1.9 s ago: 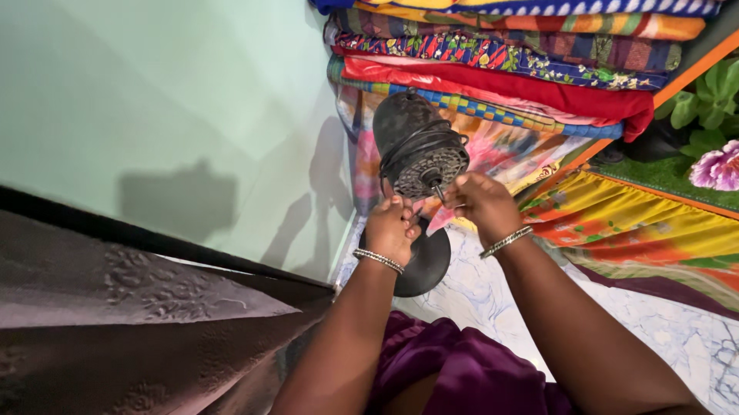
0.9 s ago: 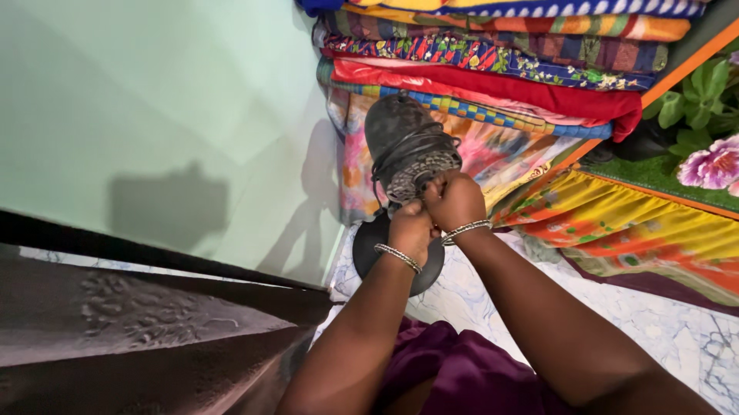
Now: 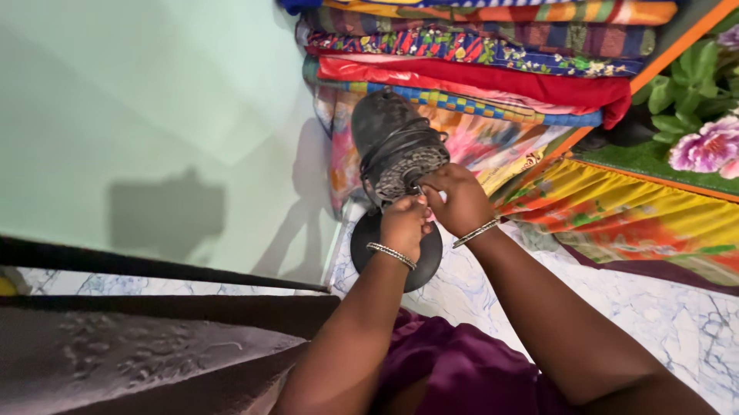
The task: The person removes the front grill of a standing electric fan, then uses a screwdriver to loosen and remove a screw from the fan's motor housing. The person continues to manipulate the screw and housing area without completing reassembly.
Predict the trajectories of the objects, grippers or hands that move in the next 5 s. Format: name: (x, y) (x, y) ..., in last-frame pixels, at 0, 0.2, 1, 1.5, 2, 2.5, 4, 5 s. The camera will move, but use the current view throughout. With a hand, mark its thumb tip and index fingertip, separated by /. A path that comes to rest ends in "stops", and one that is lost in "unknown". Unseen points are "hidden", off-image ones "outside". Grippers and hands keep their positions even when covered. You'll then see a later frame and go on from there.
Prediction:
small yellow-handled screwdriver: hidden hidden hidden hidden (493, 218) (436, 217) (436, 203) (433, 195)
left hand: (425, 196)/(429, 203) (424, 196)/(427, 201) (378, 205)/(385, 203) (370, 223)/(374, 217) (376, 198)/(385, 203) (404, 195)/(407, 202) (412, 199)/(421, 204) (387, 194)/(385, 194)
right hand: (427, 191)/(423, 181) (428, 193)/(426, 184) (640, 207)/(638, 201) (666, 192)/(666, 192) (507, 226)/(502, 220) (457, 224)/(459, 219) (440, 209)/(420, 196) (435, 199)/(423, 191)

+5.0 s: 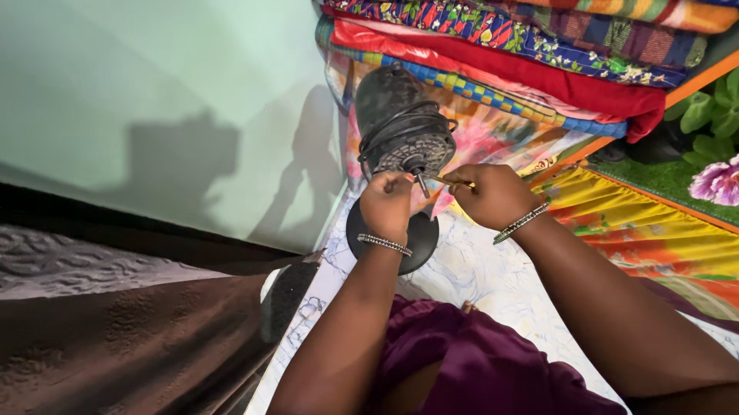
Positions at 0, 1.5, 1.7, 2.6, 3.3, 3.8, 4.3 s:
small yellow-handled screwdriver: (455, 182) (441, 162) (451, 152) (437, 217) (473, 189) (458, 166) (434, 228)
left hand: (406, 176)/(405, 177) (416, 181)/(417, 184) (425, 182)/(425, 185) (419, 176)/(422, 177) (419, 169)/(419, 171) (415, 166)/(417, 168) (421, 186)/(422, 184)
right hand: (457, 186)/(445, 177) (420, 171)/(427, 177) (430, 159)/(434, 165) (429, 184)/(425, 194) (450, 188)/(446, 186) (436, 167)/(436, 169) (427, 188)/(427, 198)

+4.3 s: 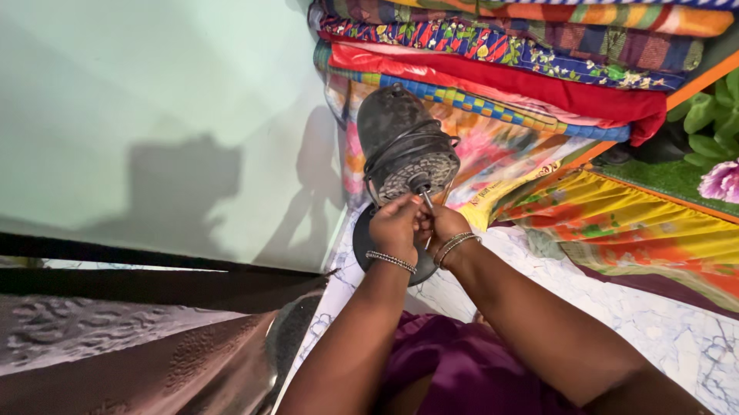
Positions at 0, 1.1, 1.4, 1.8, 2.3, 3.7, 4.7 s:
small yellow-handled screwdriver: (430, 240) (450, 176) (454, 184) (441, 199) (440, 181) (449, 183) (466, 194)
left hand: (416, 199)/(417, 197) (410, 185)/(411, 187) (407, 193)/(407, 193) (413, 197)/(415, 197) (410, 183)/(410, 187) (418, 194)/(417, 198) (391, 194)/(402, 206)
right hand: (422, 200)/(422, 210) (431, 179)/(436, 175) (434, 186)/(435, 189) (417, 208)/(420, 211) (421, 194)/(433, 181) (431, 191)/(426, 197) (446, 193)/(444, 190)

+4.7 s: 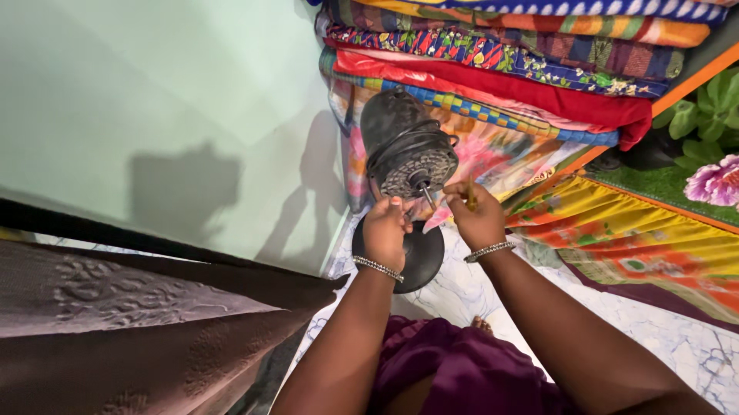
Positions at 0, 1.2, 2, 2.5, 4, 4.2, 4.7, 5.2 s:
small yellow-handled screwdriver: (470, 196) (453, 179) (456, 203) (451, 196) (451, 225) (457, 216) (443, 219) (440, 186)
left hand: (397, 196)/(407, 207) (410, 195)/(418, 201) (406, 194)/(411, 200) (402, 199)/(409, 207) (405, 211)/(417, 209) (402, 209)/(416, 207) (417, 214)/(420, 214) (414, 190)/(421, 197)
right hand: (451, 195)/(449, 192) (437, 181)/(439, 187) (430, 216)/(420, 214) (430, 199)/(426, 200) (434, 227)/(428, 215) (440, 222)/(434, 214) (419, 235)/(435, 212) (428, 192)/(438, 188)

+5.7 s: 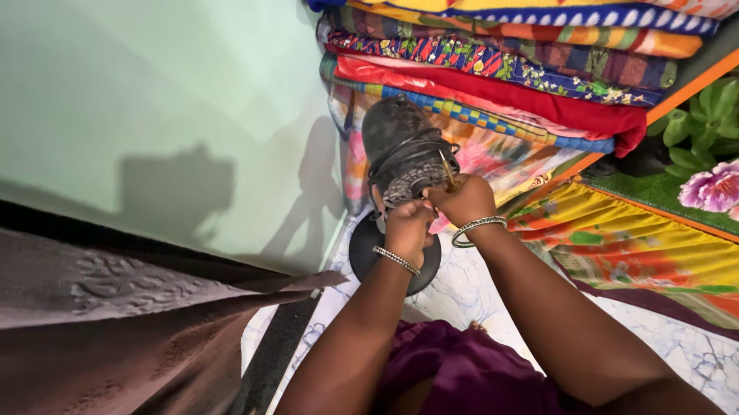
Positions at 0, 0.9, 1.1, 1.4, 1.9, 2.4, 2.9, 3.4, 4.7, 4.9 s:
small yellow-handled screwdriver: (450, 178) (468, 184) (467, 185) (458, 182) (455, 187) (459, 188) (462, 185) (441, 184) (453, 189) (453, 190)
left hand: (429, 204)/(435, 207) (439, 202)/(440, 210) (438, 203)/(437, 210) (439, 206)/(437, 211) (437, 209)/(438, 214) (444, 209)/(435, 215) (436, 203)/(436, 211) (436, 210)/(435, 210) stops
right hand: (428, 193)/(438, 198) (442, 189)/(446, 195) (439, 192)/(445, 199) (442, 189)/(442, 196) (440, 190)/(438, 199) (442, 194)/(439, 194) (445, 190)/(444, 200) (433, 194)/(443, 193) (439, 194)/(443, 200) (441, 194)/(444, 198)

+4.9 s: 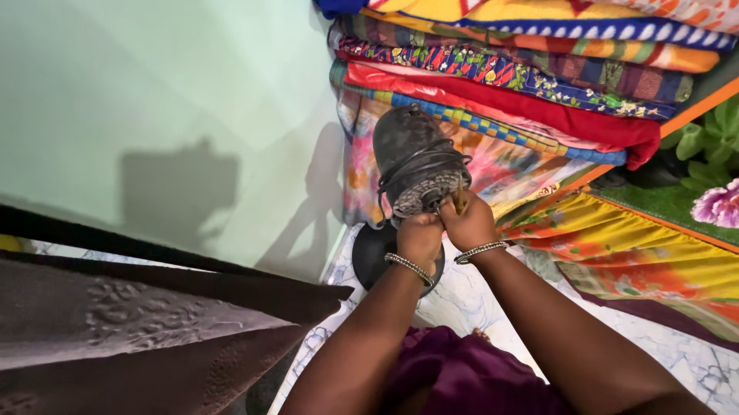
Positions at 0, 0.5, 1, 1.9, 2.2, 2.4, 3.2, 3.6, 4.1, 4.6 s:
small yellow-handled screwdriver: (458, 199) (467, 191) (473, 190) (455, 184) (444, 192) (460, 185) (453, 185) (457, 181) (463, 184) (459, 177)
left hand: (445, 217)/(445, 227) (452, 218)/(446, 228) (439, 212)/(445, 215) (441, 218)/(441, 222) (442, 215)/(437, 224) (443, 212)/(439, 221) (441, 211)/(435, 216) (442, 208)/(433, 222) (438, 209)/(434, 217) (438, 214)/(438, 210)
right hand: (446, 202)/(449, 207) (449, 196)/(450, 202) (453, 195)/(456, 202) (441, 199)/(450, 200) (436, 204)/(444, 202) (437, 196)/(449, 192) (442, 197)/(450, 198) (439, 195)/(439, 197) (442, 189)/(444, 192) (437, 184)/(439, 188)

